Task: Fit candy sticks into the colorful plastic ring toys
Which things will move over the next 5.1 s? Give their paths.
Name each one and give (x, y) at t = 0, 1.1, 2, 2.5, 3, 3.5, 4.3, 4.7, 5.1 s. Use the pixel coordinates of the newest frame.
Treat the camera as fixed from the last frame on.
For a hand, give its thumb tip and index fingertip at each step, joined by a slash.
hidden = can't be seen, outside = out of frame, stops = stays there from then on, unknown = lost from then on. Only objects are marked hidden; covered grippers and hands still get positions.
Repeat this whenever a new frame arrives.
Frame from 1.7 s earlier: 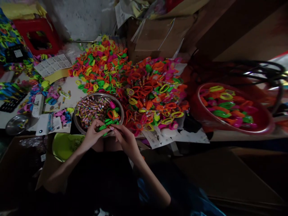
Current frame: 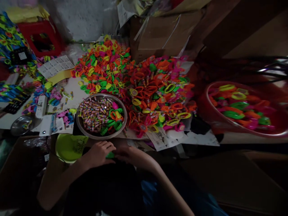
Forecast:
left hand: (115, 161)/(115, 150) (98, 136)/(102, 137) (100, 135)/(102, 137) stops
right hand: (118, 157)/(118, 158) (103, 111)/(103, 108) (103, 106)/(103, 107) (102, 109)/(103, 109) (105, 111)/(105, 109) (105, 113)/(103, 112) (100, 120)/(99, 118) (102, 120)/(102, 118) (98, 114)/(97, 112)

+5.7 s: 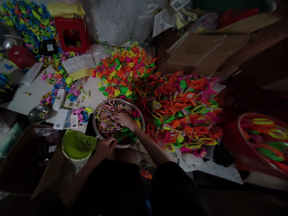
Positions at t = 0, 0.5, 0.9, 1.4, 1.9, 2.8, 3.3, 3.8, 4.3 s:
bunch of candy sticks: hidden (118, 127) (119, 134) (118, 133) (115, 130) (116, 131) (117, 131) (117, 136) (115, 139)
left hand: (116, 142)/(117, 143) (113, 133)/(112, 129) (118, 133)/(118, 131) (117, 133)/(117, 130) (116, 134)/(115, 128) (118, 140)/(115, 121) (119, 142)/(115, 122) (114, 142)/(120, 131) (112, 146)/(118, 133)
right hand: (114, 120)/(114, 116) (114, 132)/(117, 133) (116, 142)/(116, 139) (119, 133)/(120, 136) (116, 128)/(113, 130) (112, 135)/(112, 136) (114, 129)/(113, 131) (109, 138)/(110, 139) (107, 140)/(107, 138)

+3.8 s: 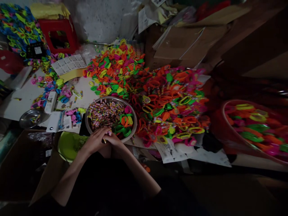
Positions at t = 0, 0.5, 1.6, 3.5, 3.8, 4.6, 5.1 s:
bunch of candy sticks: (108, 134) (106, 137) (108, 124) (113, 130) (117, 133) (127, 132) (128, 128)
left hand: (106, 140)/(111, 129) (105, 144)/(110, 131) (103, 126)/(104, 122) (116, 140)/(111, 120) (117, 141)/(120, 129) (124, 140)/(129, 128) (128, 140)/(125, 119)
right hand: (101, 137)/(102, 137) (99, 139)/(99, 137) (105, 118)/(106, 117) (109, 127)/(108, 126) unknown

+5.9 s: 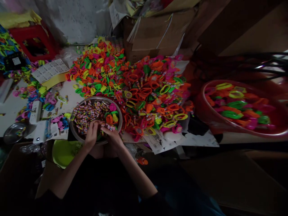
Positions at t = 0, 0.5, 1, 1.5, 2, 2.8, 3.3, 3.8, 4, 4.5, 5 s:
bunch of candy sticks: (109, 127) (110, 128) (114, 129) (124, 128) (124, 127) (114, 141) (113, 144) (112, 146) (112, 147) (154, 116) (134, 127)
orange plastic ring toy: (109, 119) (109, 119) (109, 119) (108, 117) (106, 122) (106, 132) (106, 135) (107, 137) (115, 129) (134, 106) hidden
left hand: (95, 123)/(99, 121) (105, 137)/(105, 121) (103, 128)/(103, 120) (110, 118)/(109, 118) (110, 126)/(108, 122) (108, 136)/(104, 134) (106, 136)/(109, 128) (105, 137)/(106, 135) (107, 142)/(106, 142) (89, 136)/(91, 130) (96, 134)/(96, 130)
right hand: (101, 128)/(101, 125) (103, 128)/(103, 126) (107, 131)/(108, 126) (118, 130)/(120, 129) (122, 132)/(120, 123) (117, 137)/(112, 130) (115, 139)/(111, 137) (113, 142)/(111, 141) (114, 148)/(112, 145) (154, 120)/(148, 118) (127, 133)/(130, 128)

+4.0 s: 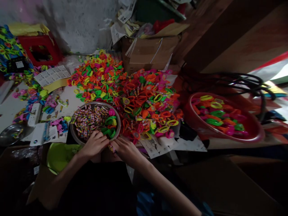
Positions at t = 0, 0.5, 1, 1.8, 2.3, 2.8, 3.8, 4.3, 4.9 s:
bunch of candy sticks: (112, 148) (151, 120) (133, 130) (117, 138) (114, 138) (118, 138) (113, 152) (113, 150) (136, 134)
orange plastic ring toy: (116, 130) (133, 111) hidden hidden hidden hidden hidden hidden hidden
green plastic ring toy: hidden hidden (98, 139) (99, 135) (100, 140) (101, 143) (101, 147) (103, 150) (118, 130)
left hand: (108, 144)/(107, 143) (90, 137)/(92, 132) (96, 136)/(97, 133) (98, 139)/(99, 134) (103, 143)/(102, 136) (104, 146)/(101, 144) (107, 148)/(104, 143) (109, 151)/(106, 148) (103, 140)/(101, 136)
right hand: (114, 149)/(112, 147) (151, 123)/(145, 122) (126, 135)/(129, 131) (114, 142)/(115, 139) (106, 144)/(109, 136) (114, 142)/(113, 134) (113, 153)/(110, 148) (115, 153)/(113, 149) (136, 134)/(134, 133)

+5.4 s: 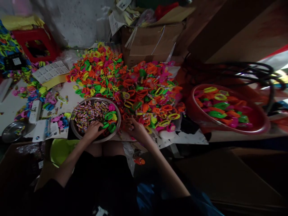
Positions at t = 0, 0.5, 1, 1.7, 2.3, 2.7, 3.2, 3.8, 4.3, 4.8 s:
bunch of candy sticks: (129, 125) (115, 129) (115, 133) (116, 138) (116, 137) (115, 139) (114, 140) (153, 115) (120, 130) (117, 130)
green plastic ring toy: (106, 125) (100, 128) (99, 131) (102, 135) (102, 136) (101, 137) (101, 140) hidden hidden hidden
left hand: (104, 130)/(103, 127) (101, 130)/(102, 126) (105, 133)/(103, 128) (107, 138)/(104, 134) (109, 138)/(105, 133) (107, 138)/(105, 136) (107, 142)/(104, 138) (104, 132)/(103, 128) (103, 127)/(100, 127) (107, 138)/(107, 133)
right hand: (126, 129)/(125, 121) (113, 133)/(114, 130) (112, 135)/(111, 130) (115, 140)/(114, 138) (116, 139)/(112, 134) (115, 140)/(111, 135) (114, 142)/(110, 138) (149, 116)/(151, 112) (116, 135)/(115, 126) (109, 137)/(110, 130)

